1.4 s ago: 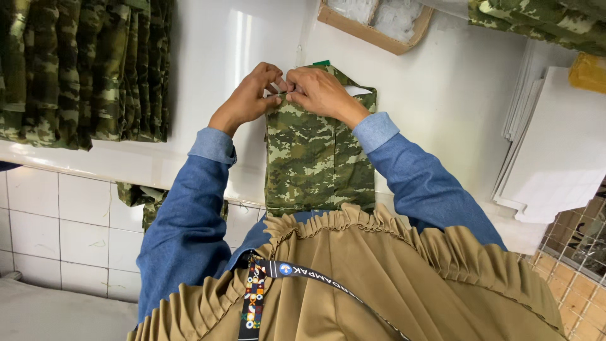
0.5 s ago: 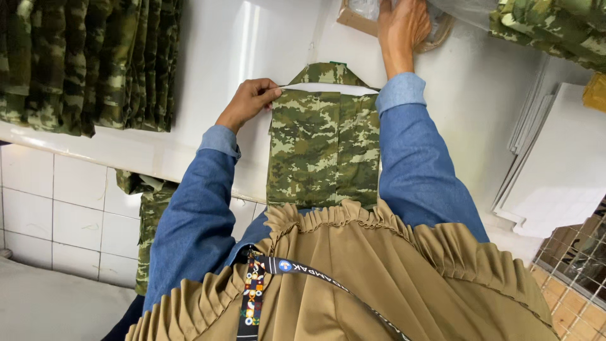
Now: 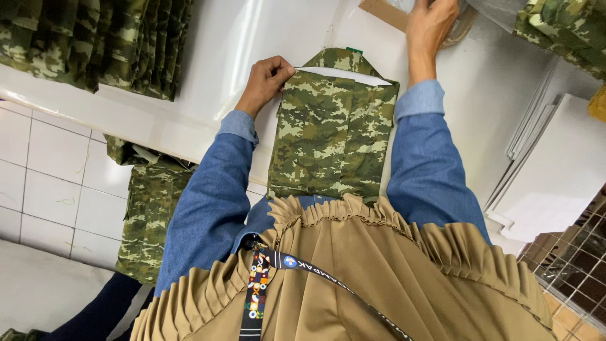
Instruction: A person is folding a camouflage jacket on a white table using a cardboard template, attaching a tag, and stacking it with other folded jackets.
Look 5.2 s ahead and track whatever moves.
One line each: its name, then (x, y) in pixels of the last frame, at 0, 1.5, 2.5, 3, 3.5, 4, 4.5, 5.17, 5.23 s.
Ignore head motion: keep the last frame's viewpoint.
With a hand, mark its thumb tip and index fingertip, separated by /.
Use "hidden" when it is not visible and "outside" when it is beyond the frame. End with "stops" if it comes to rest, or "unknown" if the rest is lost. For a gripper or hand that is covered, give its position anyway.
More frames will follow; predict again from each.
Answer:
small clear plastic clip: hidden (301, 69) (297, 68) (296, 72) (296, 72) (298, 78) (261, 76) stops
left hand: (298, 69)/(294, 78) (299, 64)/(296, 78) (298, 66)/(294, 78) (298, 65)/(293, 80) (297, 65)/(294, 78) (297, 64)/(292, 77) (384, 94)/(385, 75) (375, 105)/(362, 79) (363, 101)/(353, 78)
right hand: outside (291, 78)/(296, 66) (296, 68)/(295, 72) (299, 61)/(290, 72) (291, 66)/(291, 66) (294, 84)/(289, 62) (389, 82)/(389, 86) (370, 83)/(373, 85) (364, 88)/(366, 85)

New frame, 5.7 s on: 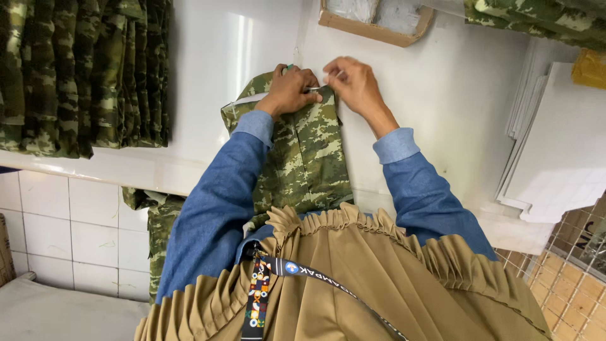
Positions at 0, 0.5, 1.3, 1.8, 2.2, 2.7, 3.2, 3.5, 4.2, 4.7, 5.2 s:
camouflage jacket: (295, 144) (296, 147) (299, 149) (299, 149) (299, 150) (297, 148) (290, 148) (295, 148) (290, 139) (295, 126) (294, 134)
left hand: (326, 107)/(318, 96) (324, 96)/(316, 101) (327, 98)/(316, 96) (327, 98)/(316, 98) (327, 98)/(317, 98) (324, 93)/(317, 100) (262, 156)/(235, 145) (267, 192)/(263, 186) (262, 52)/(260, 57) (294, 117)/(305, 97) (278, 133)/(271, 118)
right hand: (328, 78)/(329, 76) (352, 11)/(344, 16) (316, 86)/(311, 86) (320, 89)/(319, 90) (323, 90)/(314, 90) (311, 90)/(315, 89) (332, 139)/(339, 112) (330, 160)/(328, 132) (315, 112)/(330, 130) (314, 140)/(316, 143) (327, 131)/(337, 134)

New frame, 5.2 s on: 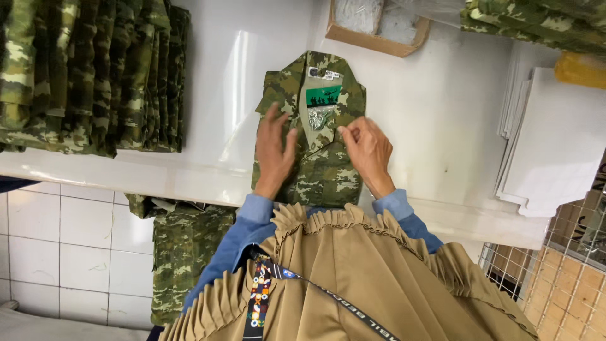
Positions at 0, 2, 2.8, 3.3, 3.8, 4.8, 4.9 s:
camouflage jacket: (185, 248) (185, 248) (180, 250) (175, 270) (254, 288) (366, 178) (364, 167)

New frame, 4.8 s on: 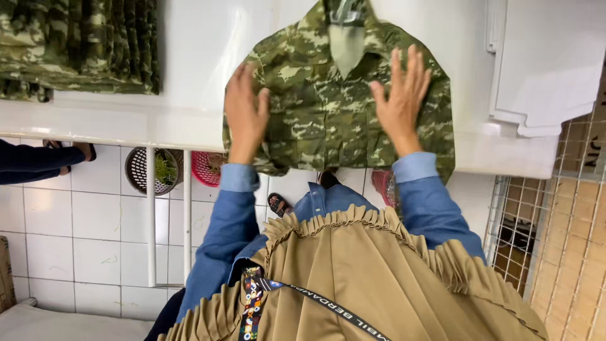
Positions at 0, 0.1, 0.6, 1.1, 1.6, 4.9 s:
camouflage jacket: (336, 104) (342, 93) (364, 60) (368, 44) (371, 40) (354, 102)
left hand: (265, 89)/(248, 64) (303, 89)/(290, 64) (309, 89)/(294, 70) (315, 58)/(307, 39) (360, 68)/(358, 55) unknown
right hand: (377, 82)/(399, 55) (361, 99)/(375, 74) (355, 18)/outside (355, 86)/(340, 67) (370, 82)/(363, 73) (266, 179)/(258, 160)

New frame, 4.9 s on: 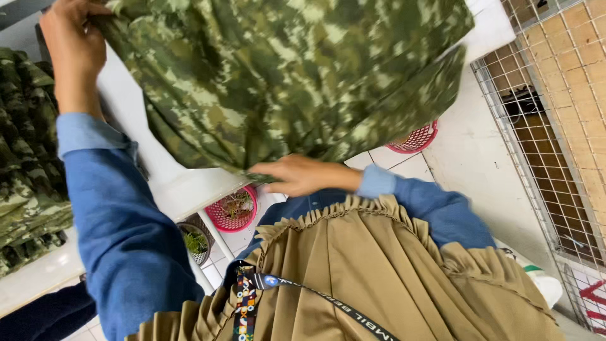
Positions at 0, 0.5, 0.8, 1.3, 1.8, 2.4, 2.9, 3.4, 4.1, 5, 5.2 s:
camouflage jacket: (289, 76) (276, 83) (269, 80) (274, 83) (271, 78) (270, 89) (267, 85) (267, 80) (262, 85) (274, 74) (269, 71)
right hand: (272, 192)/(256, 181) (368, 95)/(380, 71) (384, 30)/(389, 19) outside outside outside outside outside (335, 38)/(339, 13) (360, 8)/outside outside

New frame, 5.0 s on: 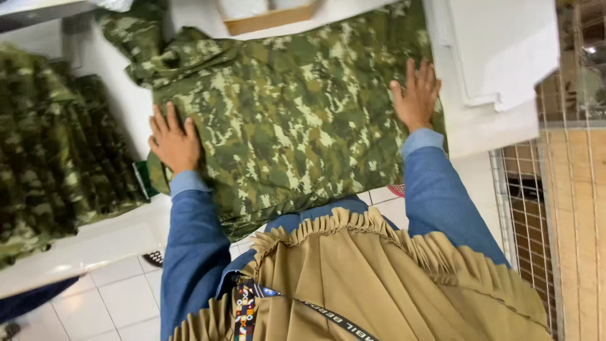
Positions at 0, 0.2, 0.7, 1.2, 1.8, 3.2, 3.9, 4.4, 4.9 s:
camouflage jacket: (294, 118) (248, 132) stops
white cardboard template: (504, 47) (504, 47) (512, 33) (530, 29) (332, 111) (214, 151) stops
left hand: (191, 122)/(171, 106) (202, 139)/(174, 129) (346, 143)/(334, 130) (408, 131)/(398, 120) (276, 152)/(279, 159) (176, 201)/(150, 197) (212, 166)/(192, 152) (216, 161)/(196, 151) (219, 160)/(196, 151)
right hand: (394, 82)/(412, 61) (421, 64)/(433, 45) (450, 55)/(483, 44) (477, 44)/(487, 55) (389, 74)/(390, 54) (286, 140)/(291, 141) (278, 147)/(286, 143) (280, 149)/(284, 148) (279, 157)/(282, 143)

